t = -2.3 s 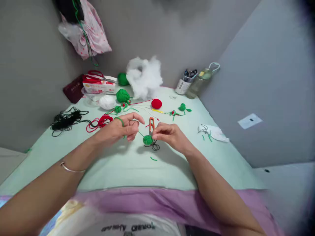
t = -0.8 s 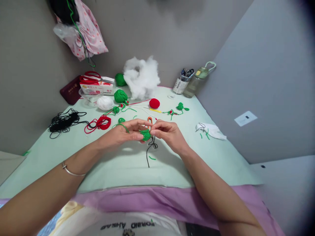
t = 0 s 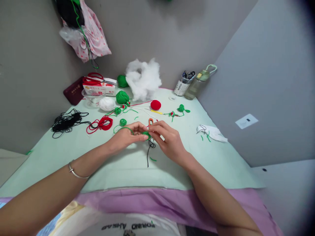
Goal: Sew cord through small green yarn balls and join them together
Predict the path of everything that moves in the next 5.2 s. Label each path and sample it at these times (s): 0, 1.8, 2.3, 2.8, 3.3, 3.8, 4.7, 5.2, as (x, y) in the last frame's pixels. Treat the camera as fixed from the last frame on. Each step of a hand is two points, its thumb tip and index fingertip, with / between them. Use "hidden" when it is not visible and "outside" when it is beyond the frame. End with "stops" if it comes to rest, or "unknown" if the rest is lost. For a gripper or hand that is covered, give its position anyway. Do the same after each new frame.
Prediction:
small green crocheted ball: (146, 134) (138, 122) (136, 120) (138, 122) (144, 128) (144, 128) (142, 124) (140, 123)
black yarn strand: (150, 146) (197, 141) (227, 137) (155, 135) (156, 137) (146, 137) (151, 133) (145, 136)
left hand: (149, 137)/(147, 132) (141, 126)/(142, 119) (139, 123)/(137, 117) (142, 127)/(141, 121) (145, 133)/(144, 121) (145, 133)/(146, 125) (142, 129)/(143, 120) (141, 128)/(140, 120)

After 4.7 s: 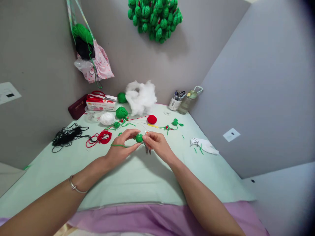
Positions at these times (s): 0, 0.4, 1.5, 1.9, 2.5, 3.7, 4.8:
small green crocheted ball: (139, 138) (138, 137) (141, 132) (138, 134) (139, 140) (139, 142) (133, 131)
black yarn strand: (147, 147) (142, 150) (135, 145) (139, 149) (143, 145) (139, 159) (137, 151)
left hand: (140, 143)/(140, 134) (138, 142)/(137, 134) (142, 135)/(141, 130) (140, 137)/(139, 130) (139, 142)/(141, 138) (134, 146)/(140, 142) (136, 135)/(133, 129)
right hand: (143, 136)/(146, 144) (144, 138)/(142, 141) (139, 145)/(137, 149) (141, 145)/(140, 149) (150, 134)/(147, 135) (144, 171)/(140, 176) (147, 150)/(136, 145)

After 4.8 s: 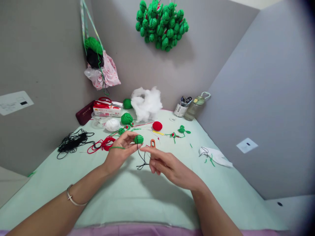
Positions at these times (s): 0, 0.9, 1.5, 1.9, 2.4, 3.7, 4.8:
small green crocheted ball: (139, 140) (141, 142) (143, 145) (143, 148) (147, 154) (146, 146) (146, 152)
black yarn strand: (142, 162) (149, 161) (148, 162) (146, 165) (160, 145) (169, 142) (150, 155)
silver sewing needle: hidden (147, 150) (147, 148) (157, 143) (170, 136) hidden (151, 149)
left hand: (142, 144)/(139, 137) (144, 147)/(140, 139) (146, 148)/(140, 143) (147, 151)/(143, 146) (150, 159)/(149, 152) (144, 147)/(147, 143) (147, 156)/(145, 151)
right hand: (153, 161)/(142, 155) (149, 153)/(148, 157) (147, 151)/(147, 155) (147, 150)/(150, 150) (167, 135)/(166, 138) (190, 120)/(190, 121) (151, 154)/(153, 155)

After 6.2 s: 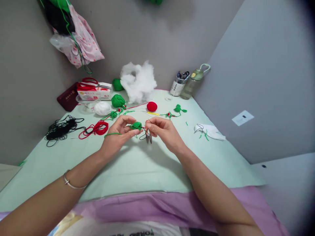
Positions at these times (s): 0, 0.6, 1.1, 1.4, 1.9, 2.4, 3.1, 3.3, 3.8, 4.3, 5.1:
small green crocheted ball: (137, 126) (136, 130) (136, 128) (137, 126) (138, 130) (137, 125) (137, 125) (137, 126) (136, 126) (136, 126) (140, 135)
black yarn strand: (144, 134) (142, 139) (143, 139) (143, 134) (148, 140) (149, 132) (145, 131) (145, 131) (145, 134) (145, 138) (144, 139)
silver sewing needle: (144, 127) (141, 127) (141, 128) (142, 125) (149, 124) (155, 122) (142, 127) (141, 127) (141, 128) (139, 128) (149, 125)
left hand: (139, 130)/(134, 123) (140, 135)/(137, 130) (140, 132)/(133, 126) (138, 128)/(135, 121) (141, 133)/(136, 127) (136, 124)/(136, 120) (136, 128)/(137, 120) (138, 130)/(138, 121) (138, 130)/(135, 123) (138, 130)/(134, 123) (143, 138)/(141, 131)
right hand: (147, 124)/(146, 128) (141, 133)/(143, 135) (143, 130)/(144, 132) (143, 126)/(143, 127) (150, 124)/(153, 127) (157, 120)/(152, 121) (146, 130)/(143, 131) (146, 130)/(143, 132) (144, 133)/(143, 136) (140, 129)/(143, 134) (150, 121)/(152, 125)

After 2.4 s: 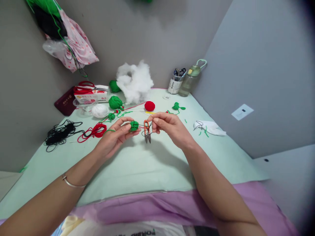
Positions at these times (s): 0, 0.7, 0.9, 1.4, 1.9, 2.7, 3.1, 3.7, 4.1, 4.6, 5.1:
small green crocheted ball: (134, 126) (133, 126) (133, 127) (133, 127) (133, 127) (137, 135) stops
black yarn strand: (146, 132) (142, 131) (142, 131) (142, 135) (142, 138) (141, 139) (176, 108) (147, 131) (147, 135) (147, 135) (148, 138)
silver sewing needle: (151, 121) (138, 127) (138, 128) (138, 129) (136, 129) (145, 125) (222, 65) (144, 126) (144, 128) stops
left hand: (132, 125)/(133, 121) (133, 129)/(133, 121) (134, 130)/(134, 122) (135, 130)/(132, 123) (135, 130)/(131, 124) (140, 138)/(139, 131) (139, 140)/(139, 132) (138, 135)/(138, 127) (138, 136)/(138, 127) (138, 136)/(138, 128) (139, 138)/(140, 128)
right hand: (153, 119)/(148, 121) (143, 130)/(140, 131) (143, 131)/(140, 132) (141, 133)/(140, 136) (137, 129)/(140, 134) (146, 121)/(148, 125) (206, 73)/(211, 86) (152, 123)/(147, 126) (153, 126)/(147, 130) (153, 127)/(148, 131) (152, 128)/(145, 132)

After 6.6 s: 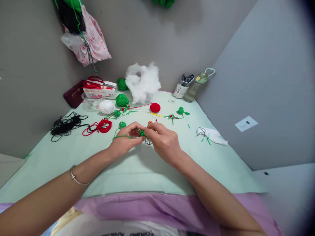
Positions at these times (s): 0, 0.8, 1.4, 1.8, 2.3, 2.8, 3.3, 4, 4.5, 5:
black yarn strand: (148, 141) (192, 118) (181, 115) (152, 137) (159, 132) (178, 119) (161, 132) (153, 139) stops
silver sewing needle: (173, 120) (265, 77) (229, 77) (148, 128) (160, 121) (162, 121) (166, 121) (149, 132) stops
left hand: (147, 137)/(146, 132) (148, 139)/(146, 133) (143, 133)/(144, 133) (142, 130)/(146, 135) (144, 133)/(144, 140) (142, 133)/(144, 133) (144, 136)/(144, 129) (143, 134)/(144, 128) stops
right hand: (153, 133)/(146, 137) (254, 78)/(251, 92) (218, 80)/(219, 91) (152, 126)/(150, 128) (163, 121)/(160, 123) (213, 98)/(210, 100) (169, 119)/(170, 124) (156, 133)/(150, 136) (153, 134)/(150, 138) (152, 135)/(150, 135)

